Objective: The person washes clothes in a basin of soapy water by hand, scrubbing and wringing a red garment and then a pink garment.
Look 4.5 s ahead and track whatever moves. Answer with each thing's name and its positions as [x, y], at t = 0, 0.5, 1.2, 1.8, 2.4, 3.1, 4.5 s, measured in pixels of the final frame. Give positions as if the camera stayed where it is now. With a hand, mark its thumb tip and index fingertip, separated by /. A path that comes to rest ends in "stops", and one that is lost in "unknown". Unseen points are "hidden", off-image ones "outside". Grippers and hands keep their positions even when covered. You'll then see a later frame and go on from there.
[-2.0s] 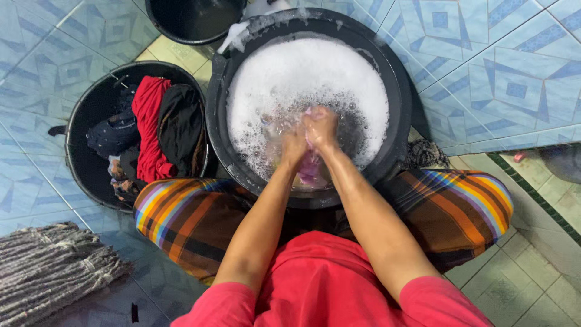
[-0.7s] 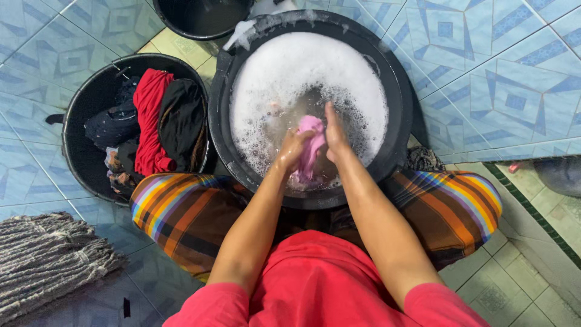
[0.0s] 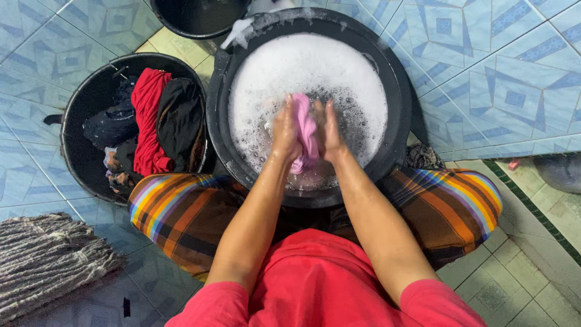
pink garment: [305, 132] [300, 127] [316, 138] [295, 138] [313, 128] [306, 143] [318, 125]
left hand: [287, 97]/[305, 106] [281, 123]/[253, 110] [315, 144]/[312, 135] [305, 169]/[302, 162] [310, 141]/[306, 123] [306, 178]/[306, 171] [315, 134]/[313, 114]
right hand: [331, 106]/[310, 107] [330, 127]/[332, 107] [319, 150]/[317, 130] [315, 161]/[313, 151] [318, 149]/[314, 118] [316, 157]/[309, 151] [326, 128]/[312, 119]

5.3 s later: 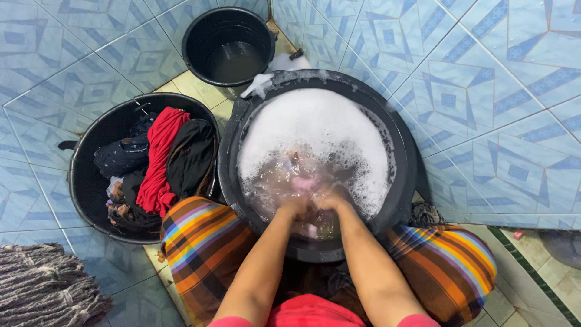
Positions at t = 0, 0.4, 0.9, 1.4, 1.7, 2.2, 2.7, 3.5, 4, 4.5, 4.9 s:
pink garment: [305, 186] [321, 173] [306, 192] [323, 168] [315, 176] [314, 189] [320, 179] [323, 169] [298, 185] [326, 167] [325, 155]
left hand: [308, 211]/[308, 207] [311, 181]/[313, 162] [307, 211]/[306, 201] [312, 180]/[313, 162] [303, 180]/[304, 174] [314, 196]/[310, 185] [308, 185]/[311, 176] [314, 178]/[313, 161] [312, 205]/[304, 191] [319, 165]/[313, 156] [307, 160]/[310, 137]
right hand: [314, 201]/[312, 187] [327, 187]/[324, 155] [319, 202]/[318, 194] [332, 179]/[327, 159] [317, 181]/[315, 179] [316, 191]/[311, 187] [322, 179]/[319, 176] [327, 186]/[328, 153] [317, 191]/[316, 183] [333, 190]/[319, 160] [359, 153]/[332, 144]

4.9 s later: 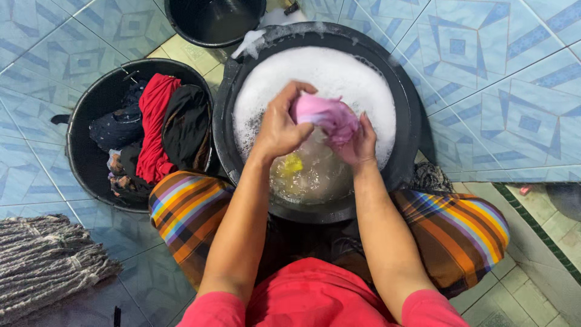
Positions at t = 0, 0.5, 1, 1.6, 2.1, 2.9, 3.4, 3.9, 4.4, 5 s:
pink garment: [327, 116] [307, 149] [317, 133] [313, 149] [315, 157] [316, 161] [317, 160] [305, 143] [311, 144] [331, 135]
left hand: [308, 122]/[311, 97] [315, 175]/[303, 172] [314, 116]/[327, 128] [312, 135]/[316, 134] [308, 131]/[322, 132] [302, 124]/[321, 129] [311, 134]/[317, 149] [278, 90]/[298, 110] [298, 154]/[277, 142] [327, 152]/[327, 123]
right hand: [362, 113]/[334, 106] [332, 154]/[325, 140] [293, 156]/[303, 156] [332, 121]/[319, 132] [311, 111]/[317, 111] [303, 121]/[319, 111] [324, 111]/[315, 118] [307, 138]/[291, 139] [324, 155]/[332, 138] [332, 148]/[329, 127]

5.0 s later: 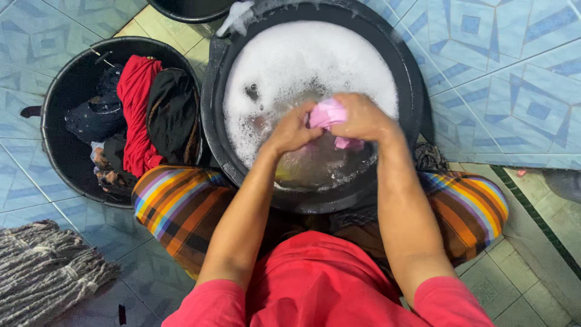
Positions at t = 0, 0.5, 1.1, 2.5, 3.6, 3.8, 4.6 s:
pink garment: [329, 116] [301, 122] [319, 107] [314, 91] [298, 119] [304, 128] [275, 97]
left hand: [325, 135]/[324, 102] [310, 146]/[308, 126] [333, 136]/[315, 92] [324, 119]/[326, 105] [293, 132]/[286, 135] [293, 160]/[287, 158] [223, 96]/[237, 79]
right hand: [331, 130]/[327, 107] [320, 142]/[306, 120] [324, 112]/[316, 92] [324, 97]/[339, 68] [335, 119]/[346, 100] [310, 151]/[307, 125] [316, 126]/[305, 106]

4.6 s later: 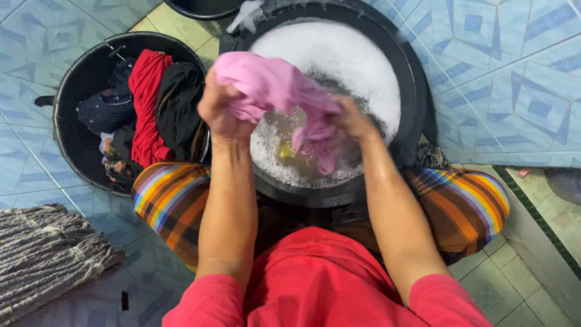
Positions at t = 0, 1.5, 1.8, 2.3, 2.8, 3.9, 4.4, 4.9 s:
pink garment: [281, 91] [339, 111] [317, 104] [320, 142] [336, 102] [325, 125] [335, 83] [335, 112]
left hand: [231, 85]/[245, 69] [325, 103]/[323, 99] [290, 110]/[291, 96] [310, 158]/[309, 152] [335, 95]/[335, 91] [331, 148]/[316, 107] [298, 81]/[307, 78] [321, 81]/[332, 76]
right hand: [321, 123]/[311, 103] [343, 138]/[337, 114] [331, 126]/[331, 99] [322, 155]/[320, 145] [326, 125]/[321, 98] [333, 124]/[325, 117] [389, 98]/[387, 76] [370, 105]/[321, 98]

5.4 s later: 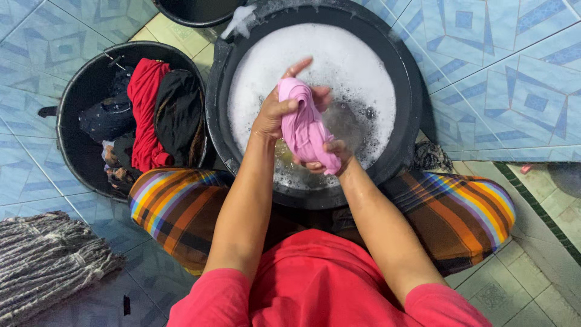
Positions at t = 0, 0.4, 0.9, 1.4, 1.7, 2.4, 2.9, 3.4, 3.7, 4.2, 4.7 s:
pink garment: [305, 125] [294, 116] [301, 127] [303, 138] [319, 117] [308, 144] [316, 131] [307, 104] [310, 137] [322, 121] [317, 109]
left hand: [297, 104]/[305, 65] [296, 88]/[286, 94] [293, 110]/[287, 111] [309, 143]/[306, 135] [327, 127]/[326, 115] [301, 154]/[296, 149] [300, 130]/[307, 108] [285, 97]/[282, 77] [296, 143]/[293, 123] [328, 147]/[321, 105] [304, 71]/[304, 87]
right hand: [325, 148]/[295, 143] [298, 143]/[295, 125] [312, 130]/[327, 105] [314, 167]/[316, 138] [319, 139]/[314, 97] [316, 151]/[318, 138] [333, 128]/[323, 118] [328, 111]/[329, 102] [317, 141]/[320, 123] [322, 128]/[316, 94] [307, 104]/[311, 70]

